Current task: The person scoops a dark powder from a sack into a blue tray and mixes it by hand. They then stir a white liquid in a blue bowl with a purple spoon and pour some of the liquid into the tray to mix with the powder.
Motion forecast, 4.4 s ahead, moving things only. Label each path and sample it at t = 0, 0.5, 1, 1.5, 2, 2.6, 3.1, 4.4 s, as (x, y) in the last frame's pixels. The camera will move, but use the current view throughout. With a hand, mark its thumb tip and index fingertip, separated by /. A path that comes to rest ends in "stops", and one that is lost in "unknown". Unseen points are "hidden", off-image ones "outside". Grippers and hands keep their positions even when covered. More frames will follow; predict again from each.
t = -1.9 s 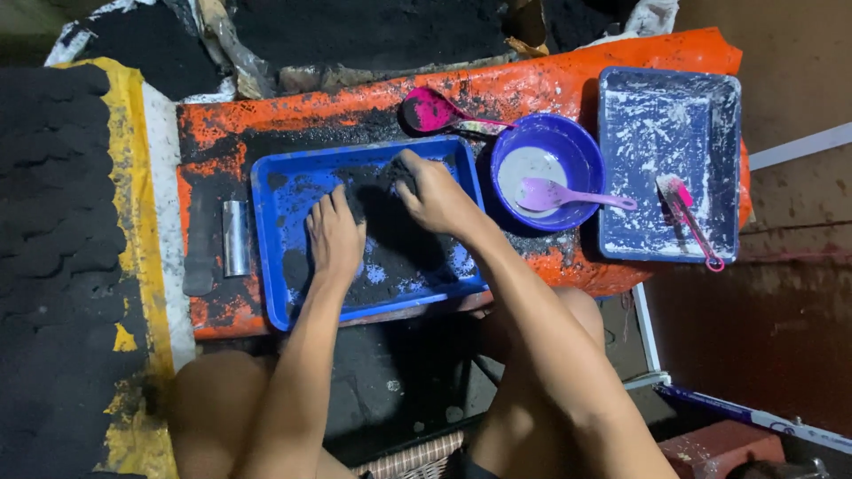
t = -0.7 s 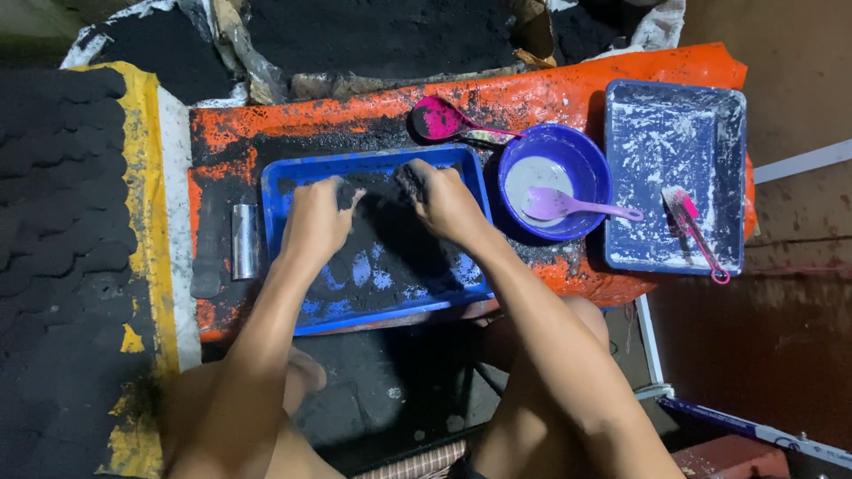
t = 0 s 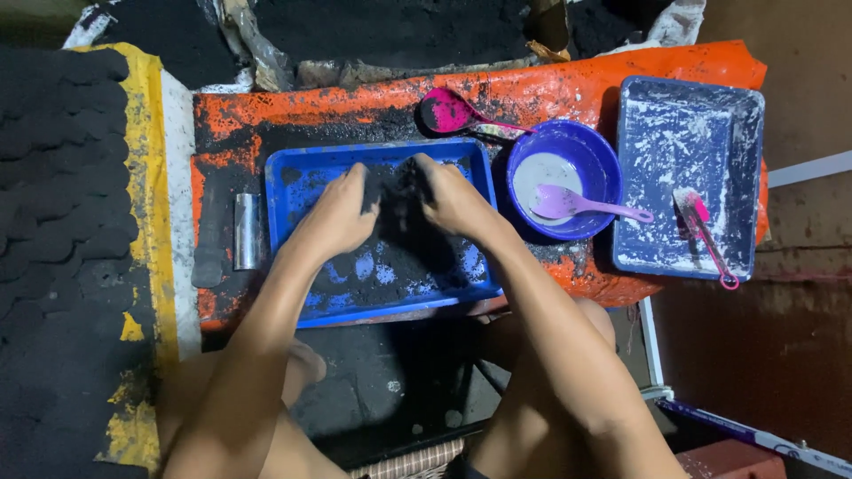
heap of dark powder: (397, 220) (394, 220) (393, 220) (388, 223) (375, 218) (391, 215) (394, 217) (385, 220)
left hand: (374, 213)/(369, 189) (363, 203)/(359, 193) (374, 186)/(368, 179) (349, 203)/(360, 183) (364, 203)/(361, 187) (384, 239)/(374, 202) (373, 238)/(373, 210) (353, 194)/(352, 178)
right hand: (426, 200)/(413, 174) (415, 183)/(418, 190) (413, 204)/(405, 165) (400, 285)/(421, 200) (378, 242)/(375, 214) (410, 198)/(411, 185) (425, 171)/(421, 182) (411, 180)/(414, 181)

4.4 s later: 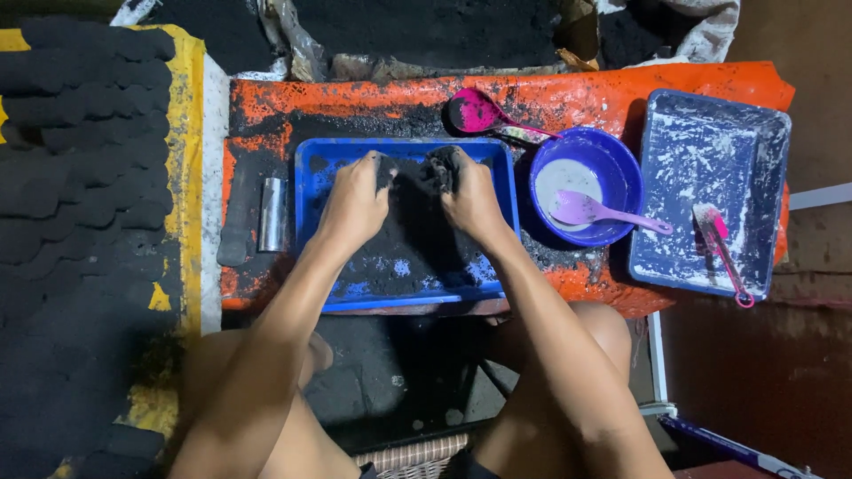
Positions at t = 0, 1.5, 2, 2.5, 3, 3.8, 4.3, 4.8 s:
left hand: (382, 182)/(382, 167) (379, 176)/(372, 191) (385, 172)/(371, 188) (360, 186)/(356, 172) (395, 201)/(382, 189) (378, 205)/(370, 194) (400, 220)/(380, 214) (405, 205)/(385, 193)
right hand: (438, 173)/(441, 175) (446, 174)/(451, 163) (379, 235)/(376, 222) (428, 165)/(421, 184) (446, 161)/(437, 184) (470, 149)/(459, 171) (454, 177)/(448, 175) (425, 264)/(448, 173)

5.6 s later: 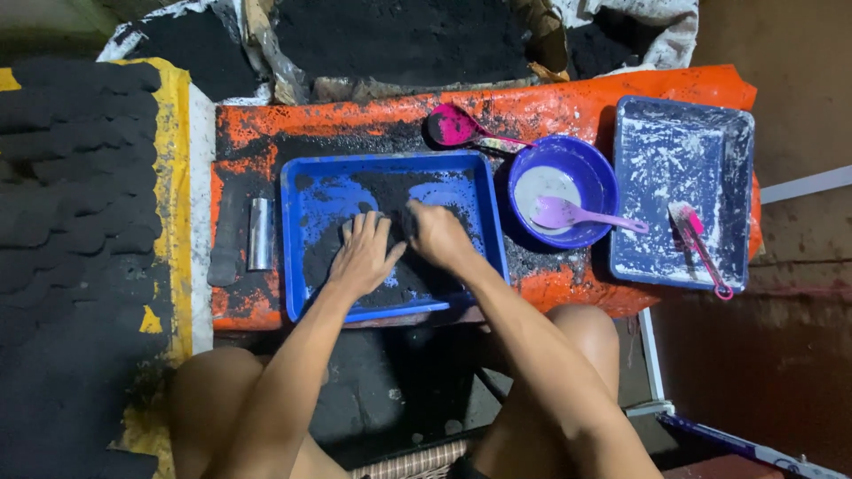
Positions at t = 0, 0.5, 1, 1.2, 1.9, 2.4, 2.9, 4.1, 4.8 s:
left hand: (408, 245)/(388, 224) (396, 230)/(387, 225) (375, 200)/(375, 189) (371, 202)/(367, 187) (360, 216)/(367, 191) (383, 293)/(361, 203) (403, 248)/(383, 196) (385, 181)/(382, 184) (349, 206)/(351, 164)
right hand: (412, 239)/(408, 214) (429, 205)/(423, 190) (425, 193)/(418, 191) (419, 194)/(418, 181) (428, 182)/(422, 170) (420, 290)/(437, 198) (393, 269)/(397, 202) (411, 201)/(411, 192) (417, 210)/(404, 183)

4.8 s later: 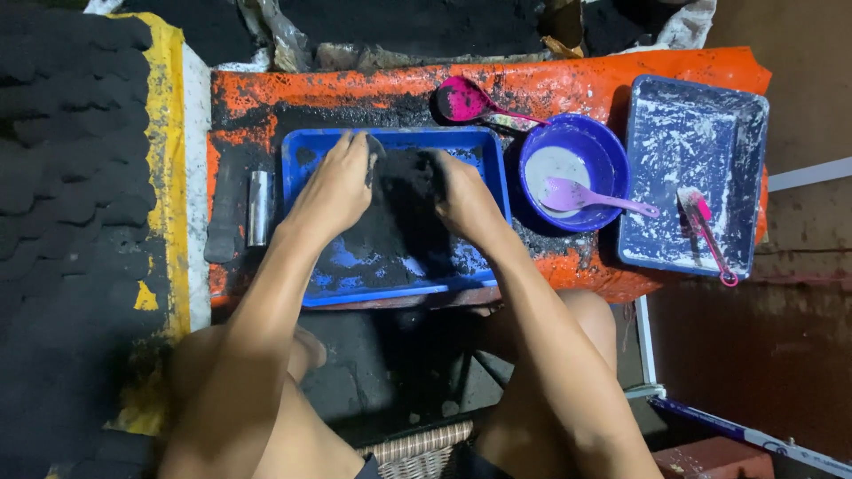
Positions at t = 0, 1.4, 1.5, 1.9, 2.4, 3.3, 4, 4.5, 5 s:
round blue bowl: (574, 173) (574, 173) (574, 173) (574, 173) (574, 173) (604, 169) (409, 164) (405, 154) (390, 147)
purple plastic spoon: (590, 197) (590, 197) (590, 197) (590, 197) (590, 197) (623, 202) (449, 183) (438, 165) (442, 160)
heap of dark powder: (401, 202) (394, 206) (398, 208) (402, 207) (420, 214) (400, 247) stops
left hand: (360, 181)/(363, 136) (375, 191)/(375, 175) (380, 196)/(372, 176) (376, 194)/(377, 193) (399, 216)/(381, 206) (407, 277)/(391, 269) (352, 139)/(359, 154) (351, 111)/(366, 144) (335, 105)/(348, 136)
right hand: (431, 187)/(417, 158) (422, 241)/(404, 216) (418, 250)/(396, 228) (414, 244)/(412, 244) (495, 205)/(512, 203) (608, 232)/(645, 240) (456, 214)/(479, 212) (467, 184)/(495, 137) (469, 196)/(467, 178)

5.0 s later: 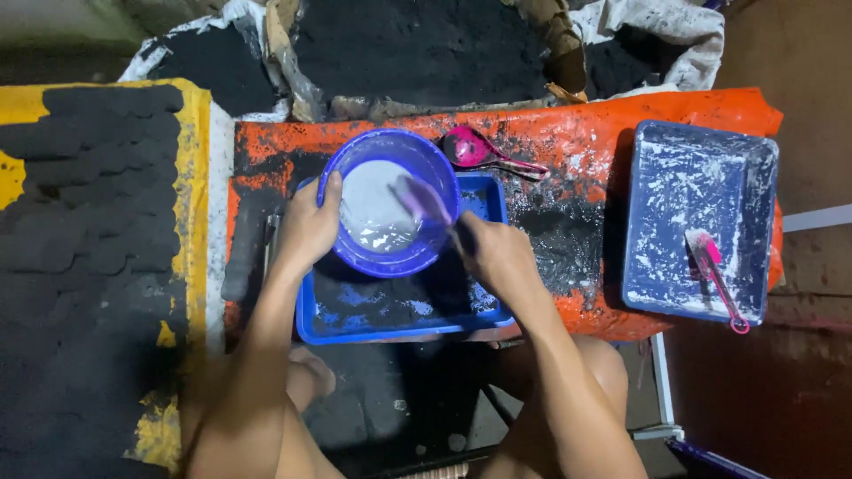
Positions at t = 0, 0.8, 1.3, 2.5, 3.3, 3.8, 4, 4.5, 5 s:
round blue bowl: (389, 202) (396, 222) (392, 216) (380, 212) (395, 220) (375, 212) (388, 219) (391, 222) (390, 231)
purple plastic spoon: (439, 212) (392, 231) (389, 256) (384, 253) (393, 234) (428, 235) (436, 207) (385, 236) (404, 233)
left hand: (335, 172)/(348, 195) (350, 186)/(362, 207) (345, 183)/(356, 198) (337, 179)/(344, 179) (355, 192)/(363, 198) (336, 180)/(341, 177) (346, 184)/(351, 179) (350, 184)/(354, 179) (351, 192)/(359, 187)
right hand: (464, 247)/(463, 230) (411, 263)/(399, 231) (411, 282)/(398, 253) (394, 274)/(385, 250) (403, 255)/(398, 231) (453, 267)/(441, 246) (457, 241)/(443, 213) (414, 277)/(392, 257) (438, 261)/(407, 244)

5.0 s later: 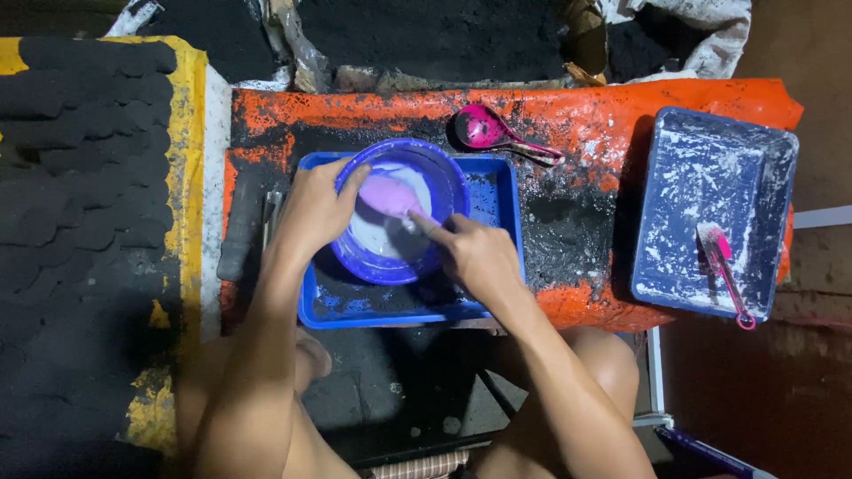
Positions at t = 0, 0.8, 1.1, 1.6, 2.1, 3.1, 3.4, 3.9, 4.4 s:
round blue bowl: (398, 210) (386, 203) (390, 197) (390, 200) (387, 210) (386, 205) (394, 203) (381, 204) (385, 191)
purple plastic spoon: (414, 213) (418, 210) (453, 208) (444, 204) (425, 205) (426, 198) (434, 196) (392, 247) (451, 201)
left hand: (361, 165)/(369, 161) (354, 160)/(360, 156) (352, 156)/(356, 153) (354, 157)/(355, 155) (358, 160)/(364, 161) (354, 159)/(359, 163) (362, 163)/(368, 165) (348, 159)/(355, 157) (342, 147)/(348, 151)
right hand: (449, 244)/(417, 225) (452, 256)/(426, 225) (454, 228)/(462, 205) (459, 228)/(452, 181) (445, 225)/(423, 189) (459, 240)/(436, 205) (447, 230)/(440, 181) (411, 263)/(392, 236) (462, 227)/(456, 186)

